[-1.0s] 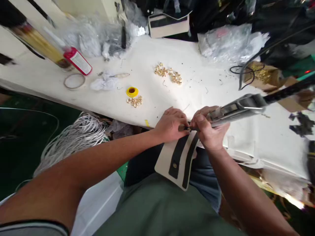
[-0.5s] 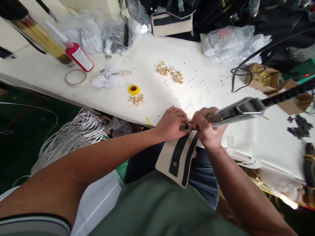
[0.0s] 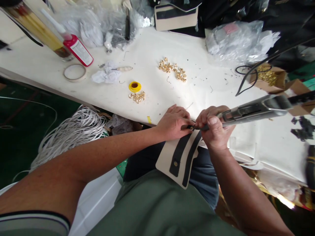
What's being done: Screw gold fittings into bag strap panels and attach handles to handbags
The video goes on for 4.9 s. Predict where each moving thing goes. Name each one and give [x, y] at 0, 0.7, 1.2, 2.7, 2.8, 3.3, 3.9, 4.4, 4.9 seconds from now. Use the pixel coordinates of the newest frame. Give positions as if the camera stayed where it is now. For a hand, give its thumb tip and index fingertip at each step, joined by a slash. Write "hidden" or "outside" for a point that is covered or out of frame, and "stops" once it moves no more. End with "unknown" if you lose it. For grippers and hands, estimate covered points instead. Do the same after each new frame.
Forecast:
grey electric screwdriver: [249, 111] [242, 110] [244, 112] [223, 114] stops
black and beige bag panel with handle: [178, 158] [178, 157] [178, 157] [193, 138] [189, 135] [209, 145] [205, 148] stops
left hand: [191, 130]/[194, 125] [191, 130]/[192, 126] [192, 131]/[193, 126] [194, 148]/[190, 131] [191, 151]/[190, 138] [200, 155]/[200, 145] [198, 150]/[200, 144] [200, 154]/[202, 146] [202, 156]/[204, 146]
right hand: [208, 118]/[210, 122] [203, 117]/[207, 121] [207, 116]/[209, 122] [193, 159]/[192, 148] [184, 162]/[182, 150] [210, 154]/[216, 149] [214, 150]/[209, 146] [213, 151]/[211, 155] [209, 153]/[211, 161]

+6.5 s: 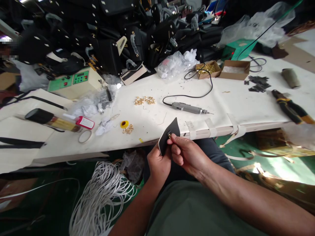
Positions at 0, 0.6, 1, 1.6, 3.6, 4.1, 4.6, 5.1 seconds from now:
black and beige bag panel with handle: [168, 136] [171, 145] [175, 146] [159, 132] [182, 150] [210, 157] [193, 151] [203, 147]
left hand: [171, 145]/[171, 146] [169, 137]/[166, 131] [173, 146]/[177, 144] [169, 145]/[170, 156] [155, 140]/[153, 132] [194, 155]/[211, 146] [194, 134]/[191, 131] [204, 128]/[201, 128]
right hand: [172, 132]/[169, 144] [182, 139]/[187, 147] [185, 130]/[187, 128] [174, 154]/[183, 159] [205, 153]/[203, 158] [228, 146]/[220, 155] [243, 126]/[240, 132] [242, 128]/[243, 136]

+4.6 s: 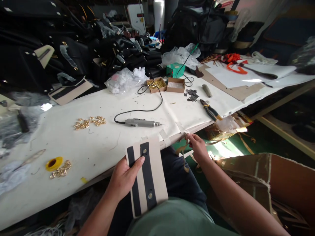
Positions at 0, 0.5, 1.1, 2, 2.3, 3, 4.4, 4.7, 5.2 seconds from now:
black and beige bag panel with handle: [147, 176] [158, 166] [159, 175] [158, 183] [154, 183] [153, 181] [157, 165] [163, 156] [170, 155]
small piece of white tape: hidden hidden [186, 133] [159, 153] [156, 155] [151, 160] [157, 146] [165, 144] [173, 147]
left hand: [145, 157]/[145, 152] [155, 146]/[155, 144] [163, 152]/[163, 149] [160, 157]/[162, 154] [160, 155]/[161, 153] [152, 172]/[149, 162] [161, 188]/[161, 180] [160, 186]/[161, 179] [156, 180]/[157, 175]
right hand: [188, 133]/[188, 138] [187, 136]/[190, 141] [187, 134]/[188, 137] [162, 155]/[167, 161] [160, 154]/[167, 159] [166, 166]/[171, 173] [162, 190]/[165, 184] [161, 188]/[168, 190] [158, 205]/[163, 211]

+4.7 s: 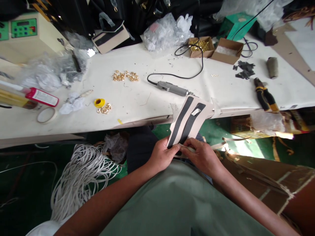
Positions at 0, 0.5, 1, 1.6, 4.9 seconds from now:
black and beige bag panel with handle: [189, 123] [197, 124] [174, 122] [180, 123] hidden
small piece of white tape: [196, 112] [204, 118] [177, 104] [184, 104] hidden
left hand: [180, 145]/[182, 142] [177, 140]/[178, 137] [174, 136]/[170, 132] [180, 136]/[174, 132] [141, 109]/[142, 112]
right hand: [181, 147]/[185, 151] [177, 157]/[179, 163] [225, 117]/[222, 127] [224, 110]/[218, 119] [107, 2]/[114, 18]

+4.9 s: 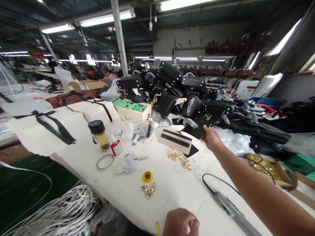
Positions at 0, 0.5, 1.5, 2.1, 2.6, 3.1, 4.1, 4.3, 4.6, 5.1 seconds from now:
black and beige bag panel with handle: [193, 127] outside outside outside outside outside outside outside outside outside
small gold fitting: hidden hidden hidden [160, 199] outside outside outside hidden hidden hidden
left hand: [196, 223]/[197, 230] outside outside outside outside outside outside outside outside outside
right hand: [202, 124]/[199, 128] outside [156, 197]/[159, 193] [161, 199]/[162, 203] outside outside outside outside outside outside

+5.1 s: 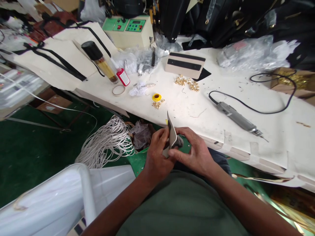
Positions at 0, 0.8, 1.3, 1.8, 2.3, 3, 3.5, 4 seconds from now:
black and beige bag panel with handle: [171, 134] [197, 147] [198, 147] [197, 147] [198, 147] [193, 146] [190, 144] [193, 138]
left hand: [176, 147]/[172, 128] [199, 131]/[195, 128] [204, 130]/[200, 130] [204, 127]/[201, 127] [203, 128]/[202, 127] [202, 127]/[204, 113] [201, 125]/[204, 123] [201, 125]/[202, 123]
right hand: [169, 150]/[172, 134] [207, 131]/[203, 137] [211, 131]/[214, 136] [209, 127]/[214, 132] [207, 127]/[209, 129] [207, 127]/[208, 128] [207, 125]/[209, 124] [306, 128]/[297, 130]

